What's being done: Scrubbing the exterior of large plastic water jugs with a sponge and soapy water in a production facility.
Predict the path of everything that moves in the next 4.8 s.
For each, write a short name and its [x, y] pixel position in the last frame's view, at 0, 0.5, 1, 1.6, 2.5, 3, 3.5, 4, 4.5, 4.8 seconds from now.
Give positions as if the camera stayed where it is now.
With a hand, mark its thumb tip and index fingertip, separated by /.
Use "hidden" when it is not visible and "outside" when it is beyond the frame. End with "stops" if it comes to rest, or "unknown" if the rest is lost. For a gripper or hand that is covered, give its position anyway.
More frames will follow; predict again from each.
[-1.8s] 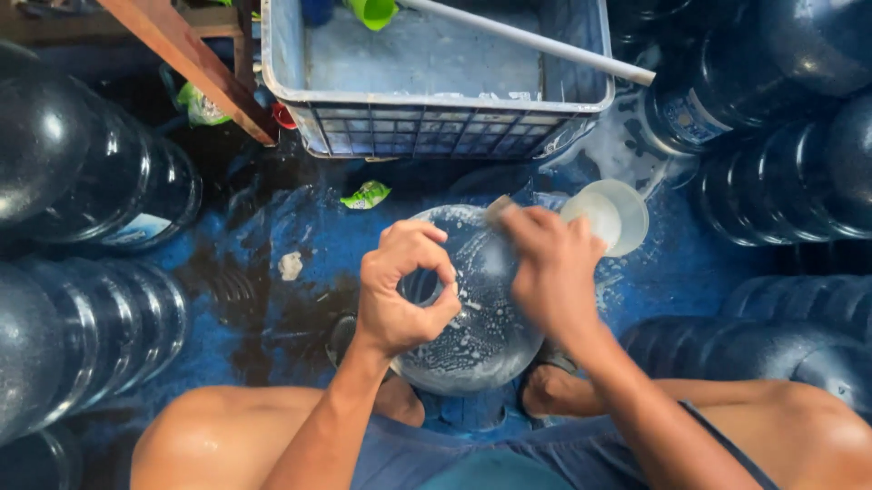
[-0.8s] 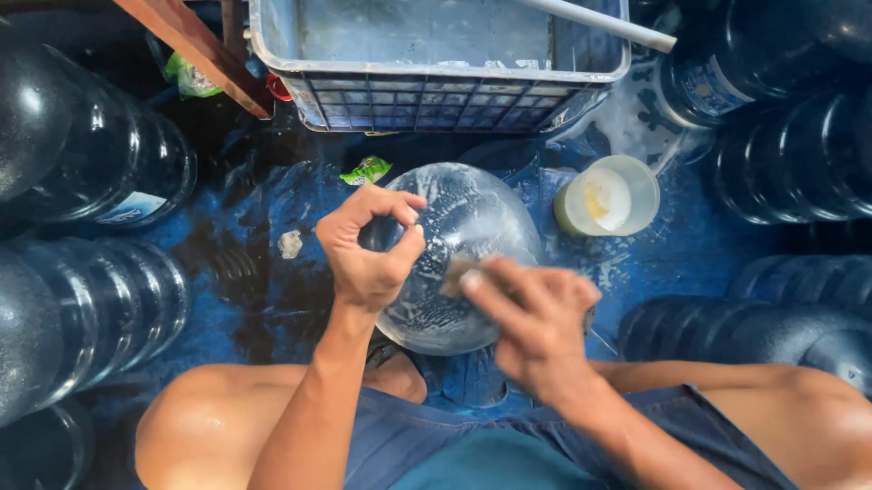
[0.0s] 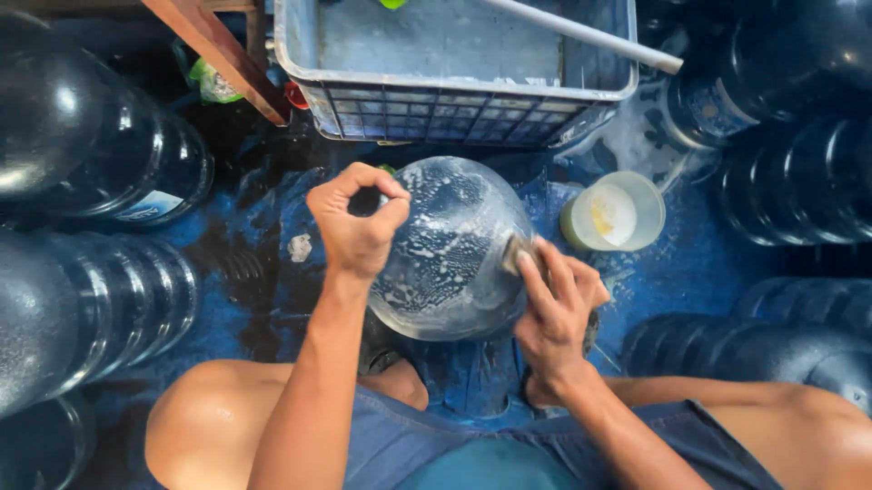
soapy clear plastic water jug: [450, 249] [452, 238] [454, 240] [447, 238] [451, 239] [447, 240] [443, 257] [449, 256] [443, 268] [445, 270]
small hand scrub brush: [518, 255] [454, 275] [449, 306] [493, 246] [453, 315] [507, 291] [496, 243] [437, 322] [488, 244] [481, 255]
left hand: [405, 197]/[399, 199] [405, 186]/[401, 182] [403, 189]/[401, 184] [399, 183]/[394, 178] [392, 176]/[382, 168] [385, 180]/[374, 168] [403, 201]/[394, 190] [406, 215]/[406, 206] [416, 231]/[412, 221] [419, 243]/[415, 233]
right hand: [535, 288]/[511, 255] [482, 307]/[442, 282] [471, 323]/[449, 308] [491, 304]/[481, 243] [464, 346]/[446, 323] [506, 316]/[492, 295] [520, 277]/[483, 243] [477, 359]/[430, 320] [531, 281]/[482, 236] [516, 285]/[484, 252]

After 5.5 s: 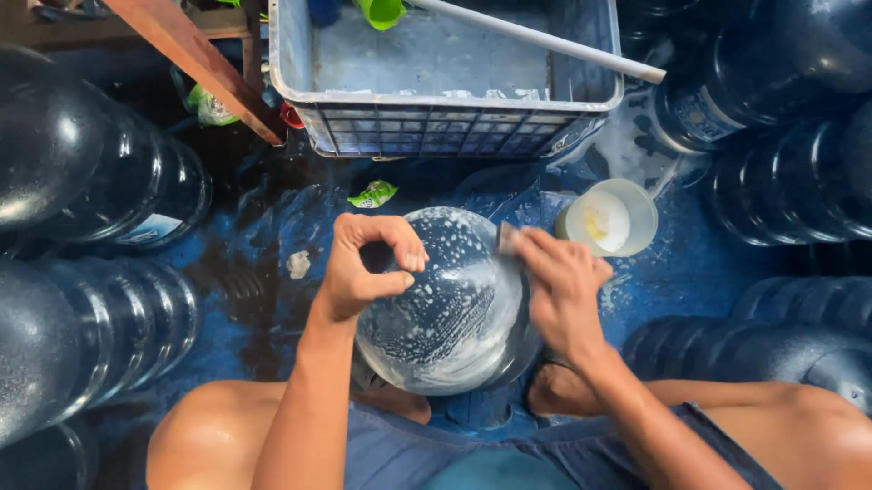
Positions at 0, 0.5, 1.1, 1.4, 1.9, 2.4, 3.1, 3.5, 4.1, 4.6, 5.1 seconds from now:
soapy clear plastic water jug: [450, 302] [442, 303] [449, 312] [453, 310] [448, 302] [434, 276] [428, 270] [436, 263] [431, 269] [434, 262] [434, 258]
small hand scrub brush: [510, 240] [467, 317] [467, 246] [456, 222] [485, 216] [457, 306] [448, 269] [465, 292] [511, 254] [456, 326] [498, 291]
left hand: [420, 279]/[401, 270] [421, 283]/[402, 274] [433, 289]/[422, 282] [440, 290]/[431, 283] [430, 273]/[421, 264] [399, 233]/[383, 223] [399, 221]/[380, 211] [387, 209]/[368, 198] [377, 215]/[357, 202] [370, 203]/[351, 191] [362, 199]/[347, 188]
right hand: [539, 271]/[508, 237] [531, 339]/[464, 319] [514, 273]/[457, 247] [496, 251]/[444, 227] [506, 239]/[478, 210] [487, 348]/[452, 311] [494, 294]/[440, 268] [482, 332]/[455, 290] [524, 283]/[500, 260] [469, 360]/[441, 338] [507, 319]/[482, 298]

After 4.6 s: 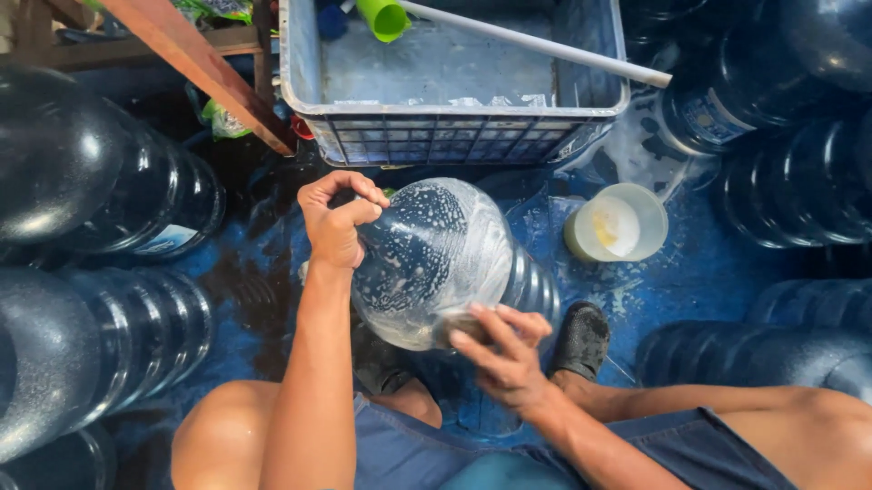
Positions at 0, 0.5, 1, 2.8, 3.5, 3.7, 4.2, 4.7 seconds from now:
soapy clear plastic water jug: [443, 267] [443, 262] [440, 264] [503, 266] [477, 284] [484, 297] [478, 302] [478, 302]
small hand scrub brush: [465, 328] [506, 294] [565, 236] [601, 159] [526, 207] [487, 238] [504, 229] [490, 224]
left hand: [381, 208]/[363, 197] [373, 205]/[359, 194] [355, 206]/[340, 193] [470, 245]/[460, 227] [433, 257]/[419, 237] [471, 267]/[447, 235] [300, 344]/[262, 345] [289, 406]/[263, 414]
right hand: [478, 361]/[450, 339] [515, 322]/[490, 301] [591, 271]/[562, 231] [625, 160]/[608, 129] [551, 221]/[524, 193] [518, 256]/[486, 221] [519, 261]/[493, 227] [508, 253]/[477, 221]

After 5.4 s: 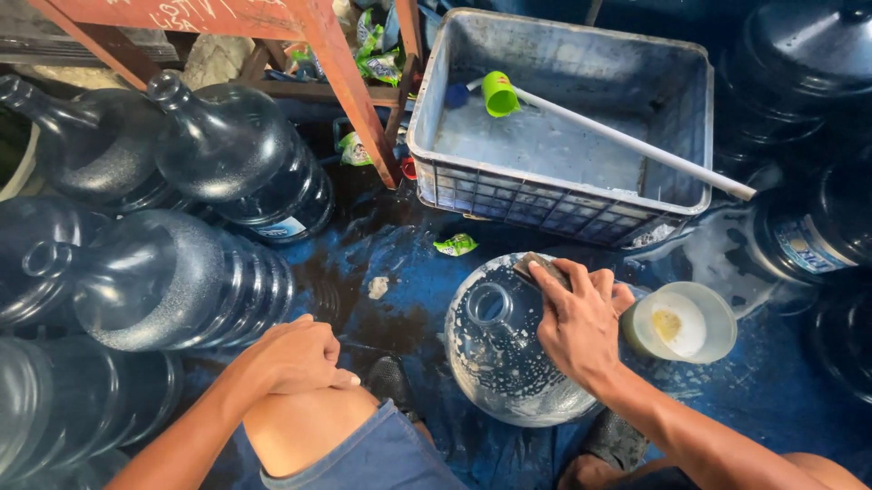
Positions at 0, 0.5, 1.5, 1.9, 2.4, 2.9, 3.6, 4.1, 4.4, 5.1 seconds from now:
soapy clear plastic water jug: [522, 342] [522, 342] [522, 342] [522, 342] [518, 329] [515, 318] [518, 307] [513, 309] [513, 301] [514, 308]
small hand scrub brush: [541, 271] [542, 273] [539, 268] [527, 264] [610, 231] [633, 256] [685, 332] [677, 329] [650, 275] [506, 269]
left hand: [345, 379]/[316, 381] [349, 380]/[312, 381] [371, 366]/[325, 362] [513, 301]/[498, 248] [481, 267]/[480, 249] [466, 269]/[466, 252] [465, 269]/[462, 255] [466, 258]/[453, 253] [469, 243]/[460, 239] [483, 246]/[476, 231]
right hand: [550, 300]/[530, 267] [551, 299]/[531, 268] [549, 297]/[528, 265] [541, 289]/[523, 258] [625, 248]/[615, 213] [651, 259]/[637, 236] [688, 329]/[694, 341] [681, 329]/[685, 332] [650, 289]/[661, 263] [501, 281]/[510, 254]

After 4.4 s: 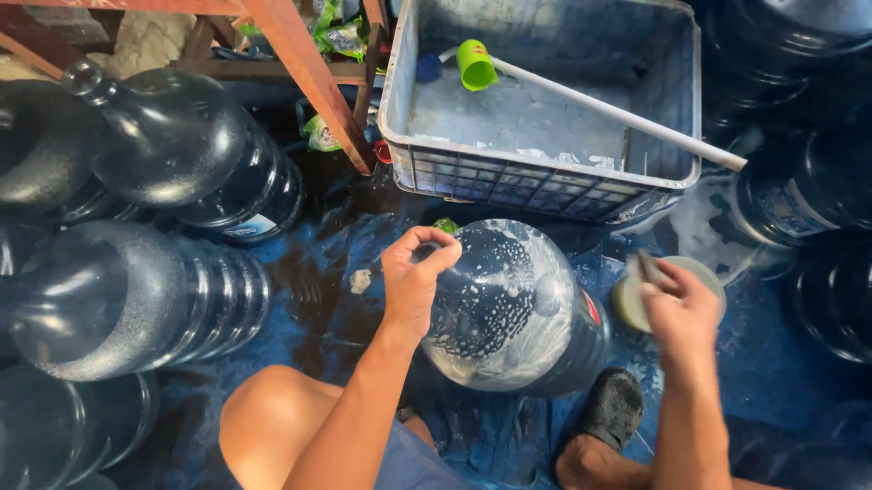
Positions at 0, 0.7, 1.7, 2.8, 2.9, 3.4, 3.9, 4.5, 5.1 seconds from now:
soapy clear plastic water jug: [508, 308] [509, 315] [498, 305] [502, 310] [501, 310] [510, 311] [501, 309] [496, 308] [500, 326]
small hand scrub brush: [649, 272] [503, 280] [533, 320] [544, 348] [558, 313] [493, 359] [515, 355] [504, 323] [546, 298]
left hand: [462, 250]/[451, 245] [476, 253]/[468, 235] [438, 244]/[419, 229] [442, 240]/[425, 225] [443, 241]/[427, 224] [446, 237]/[428, 220] [434, 238]/[424, 225] [437, 235]/[419, 219] [464, 253]/[452, 236]
right hand: [649, 288]/[660, 259] [498, 294]/[507, 263] [546, 359]/[532, 320] [539, 368]/[532, 356] [569, 345]/[549, 307] [506, 384]/[479, 363] [526, 376]/[515, 364] [515, 357]/[486, 325] [575, 340]/[529, 297]

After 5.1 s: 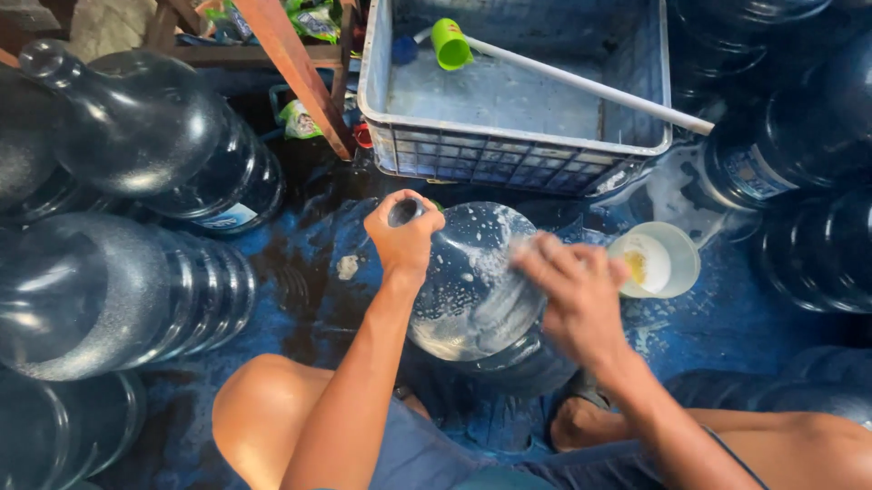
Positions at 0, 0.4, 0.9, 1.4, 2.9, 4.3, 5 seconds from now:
soapy clear plastic water jug: [482, 289] [493, 298] [490, 282] [495, 301] [481, 284] [492, 266] [479, 272]
small hand scrub brush: [523, 252] [512, 249] [494, 294] [492, 251] [496, 297] [450, 314] [499, 309]
left hand: [440, 219]/[426, 203] [459, 233]/[447, 218] [460, 235]/[449, 228] [477, 239]/[457, 235] [437, 209]/[413, 196] [453, 223]/[439, 200] [454, 243]/[443, 217]
right hand: [555, 289]/[507, 252] [553, 290]/[496, 248] [546, 345]/[484, 301] [525, 299]/[476, 254] [502, 337]/[482, 303] [475, 347]/[438, 316] [524, 349]/[487, 319]

